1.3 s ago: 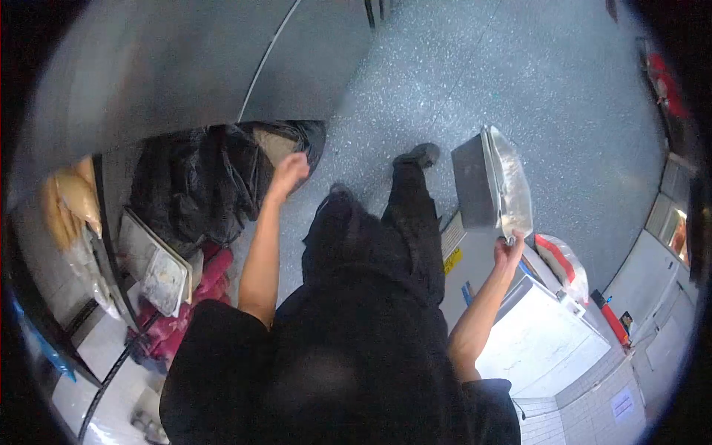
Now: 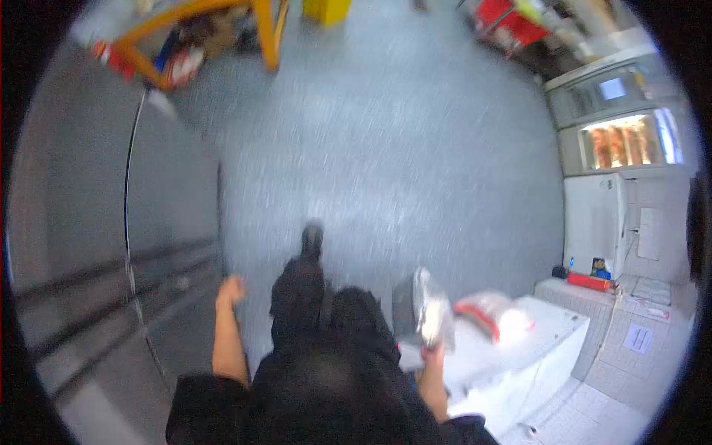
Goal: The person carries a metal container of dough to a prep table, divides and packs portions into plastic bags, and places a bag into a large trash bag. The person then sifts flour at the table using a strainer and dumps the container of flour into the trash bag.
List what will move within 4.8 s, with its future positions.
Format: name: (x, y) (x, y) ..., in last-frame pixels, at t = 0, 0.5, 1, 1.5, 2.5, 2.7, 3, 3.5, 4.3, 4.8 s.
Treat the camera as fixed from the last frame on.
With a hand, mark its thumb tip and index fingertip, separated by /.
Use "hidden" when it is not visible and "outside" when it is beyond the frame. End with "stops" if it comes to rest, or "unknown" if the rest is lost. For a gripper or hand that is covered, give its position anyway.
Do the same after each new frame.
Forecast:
rectangular metal container with flour residue: (423, 309) (463, 272) (519, 192) (566, 87) (524, 30) (524, 32) (521, 45) (508, 52) (516, 35) (507, 31)
mesh strainer with red handle: hidden (503, 37) (503, 37) (503, 37) (503, 37) (503, 37) (503, 37) (503, 37) (527, 35) (511, 27)
left hand: (243, 290)/(241, 287) (387, 109)/(382, 108) (415, 89)/(409, 93) (534, 57)/(528, 58) (522, 41)/(519, 42) (525, 44)/(523, 47) (529, 61)/(528, 63) (518, 69)/(516, 70) (521, 52)/(519, 51) (513, 53)/(510, 54)
right hand: (440, 339)/(436, 336) (461, 270)/(452, 268) (511, 217)/(500, 217) (556, 106)/(551, 107) (538, 42)/(536, 44) (542, 53)/(541, 55) (541, 62)/(542, 63) (507, 56)/(507, 57) (537, 51)/(538, 51) (517, 39)/(516, 41)

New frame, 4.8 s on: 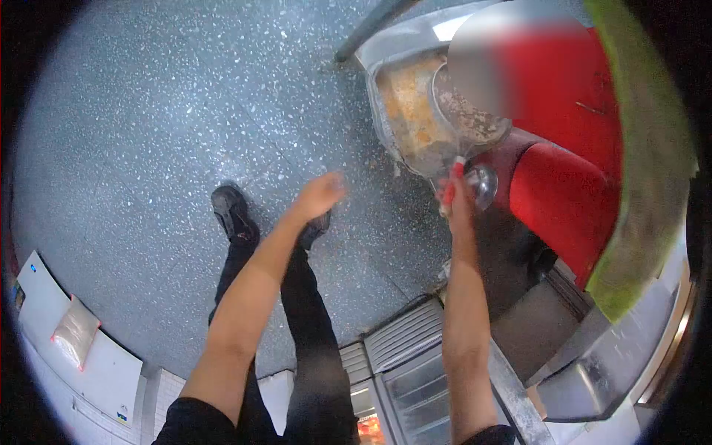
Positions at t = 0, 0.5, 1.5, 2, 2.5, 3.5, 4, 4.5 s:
left hand: (344, 190)/(339, 178) (136, 355)/(134, 346) unknown
right hand: (452, 177)/(447, 180) (354, 359)/(358, 355) unknown

